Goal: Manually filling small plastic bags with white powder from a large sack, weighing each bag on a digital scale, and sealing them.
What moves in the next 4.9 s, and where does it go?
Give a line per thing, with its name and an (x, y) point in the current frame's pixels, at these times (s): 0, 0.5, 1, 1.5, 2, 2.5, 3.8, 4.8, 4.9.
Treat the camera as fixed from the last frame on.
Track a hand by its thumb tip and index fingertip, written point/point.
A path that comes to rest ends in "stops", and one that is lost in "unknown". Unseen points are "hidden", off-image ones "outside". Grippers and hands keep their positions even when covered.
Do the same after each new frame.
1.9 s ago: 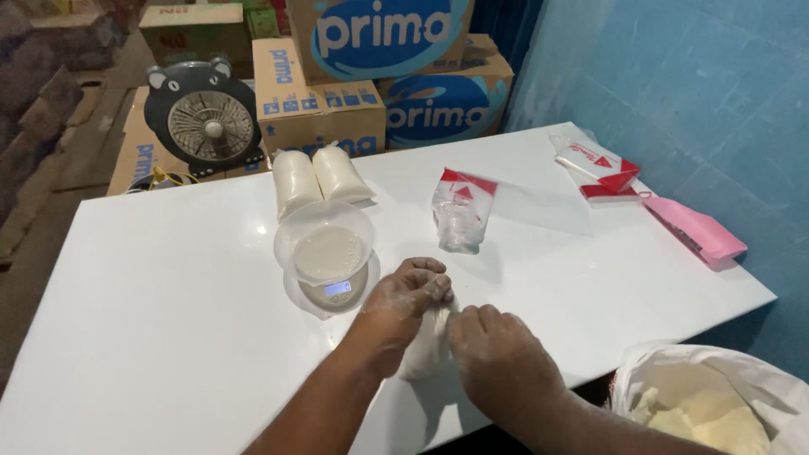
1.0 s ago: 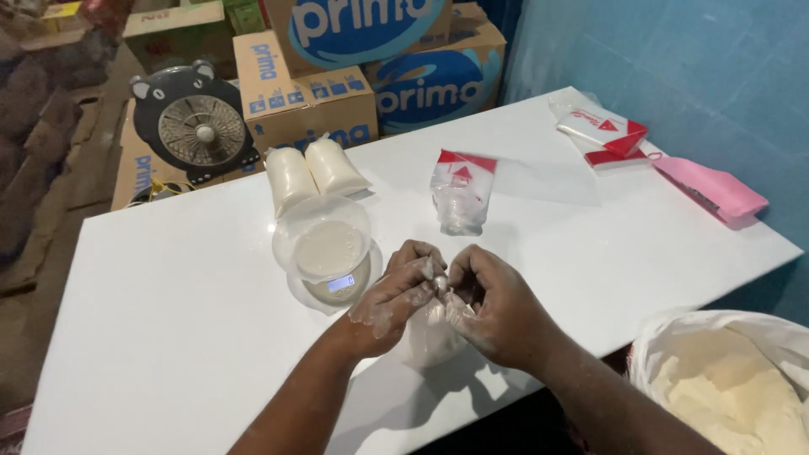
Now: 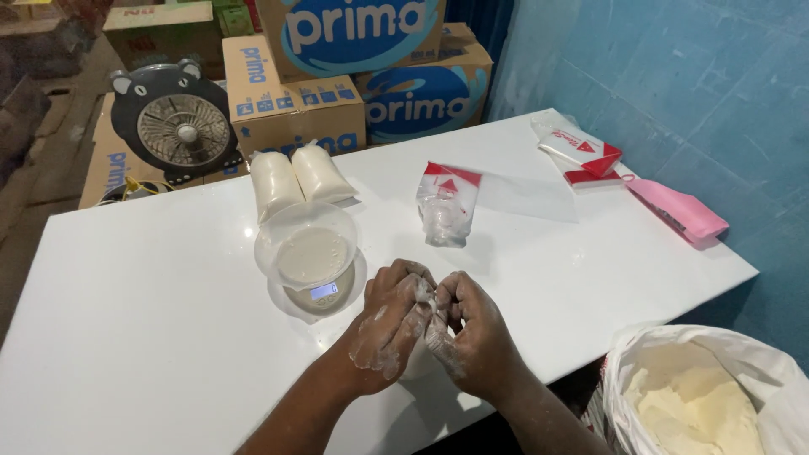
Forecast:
left hand: (421, 317)/(442, 303) (423, 308)/(430, 310) (422, 312)/(418, 314) (415, 292)/(414, 300) (432, 315)/(431, 296) (427, 308)/(428, 297) (414, 298)/(418, 297) (414, 315)/(417, 300) (413, 318)/(414, 299)
right hand: (433, 318)/(441, 320) (426, 312)/(434, 320) (435, 310)/(440, 313) (436, 325)/(441, 322) (442, 331)/(437, 319) (438, 320)/(439, 315) (427, 312)/(427, 299) (432, 301)/(430, 305) (433, 305)/(433, 306)

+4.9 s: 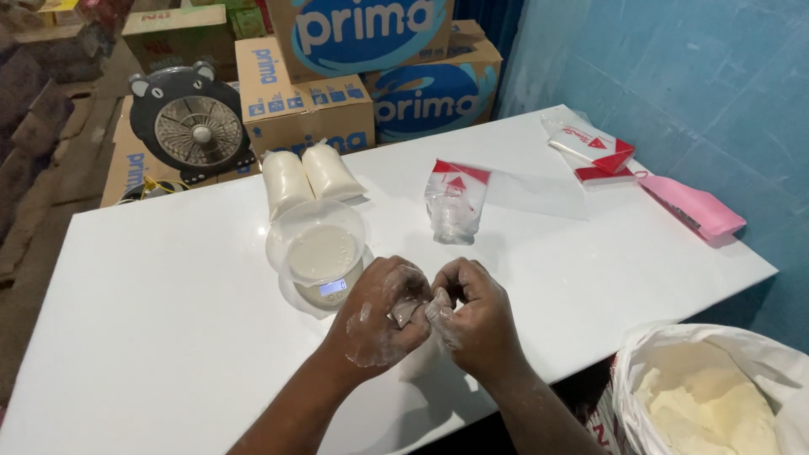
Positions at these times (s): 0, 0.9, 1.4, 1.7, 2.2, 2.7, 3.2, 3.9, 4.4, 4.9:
small plastic bag of white powder: (423, 351) (424, 341) (424, 341) (427, 343) (434, 346) (436, 348) (428, 331) (414, 301) (400, 150) (378, 161)
left hand: (423, 314)/(423, 296) (424, 290)/(420, 290) (420, 302)/(415, 300) (428, 302)/(424, 297) (426, 309)/(422, 298) (427, 313)/(416, 307) (420, 274)/(431, 285) (364, 185)/(401, 186) (261, 262)/(264, 258) (279, 278)/(272, 266)
right hand: (442, 302)/(442, 302) (458, 308)/(433, 289) (446, 292)/(435, 288) (432, 286)/(448, 302) (435, 274)/(459, 305) (428, 273)/(455, 300) (462, 234)/(437, 260) (401, 236)/(381, 268) (382, 96)/(404, 134) (376, 119)/(387, 122)

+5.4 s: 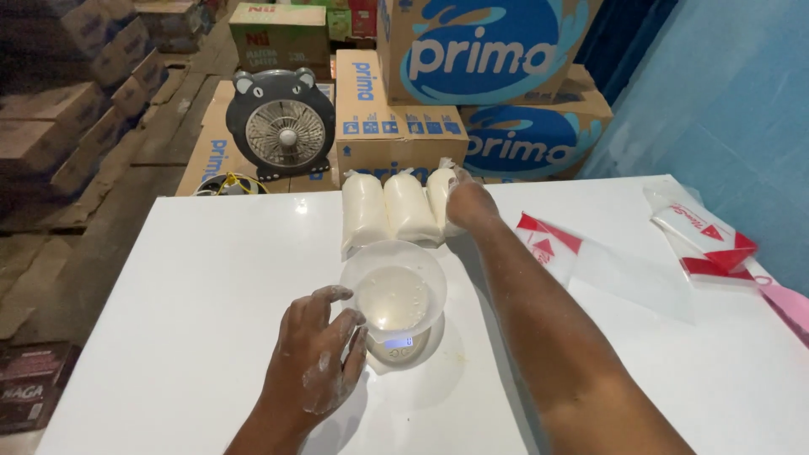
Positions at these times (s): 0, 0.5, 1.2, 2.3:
right hand: (456, 196)/(459, 169) (452, 214)/(454, 175) (436, 205)/(433, 172) (441, 200)/(456, 173)

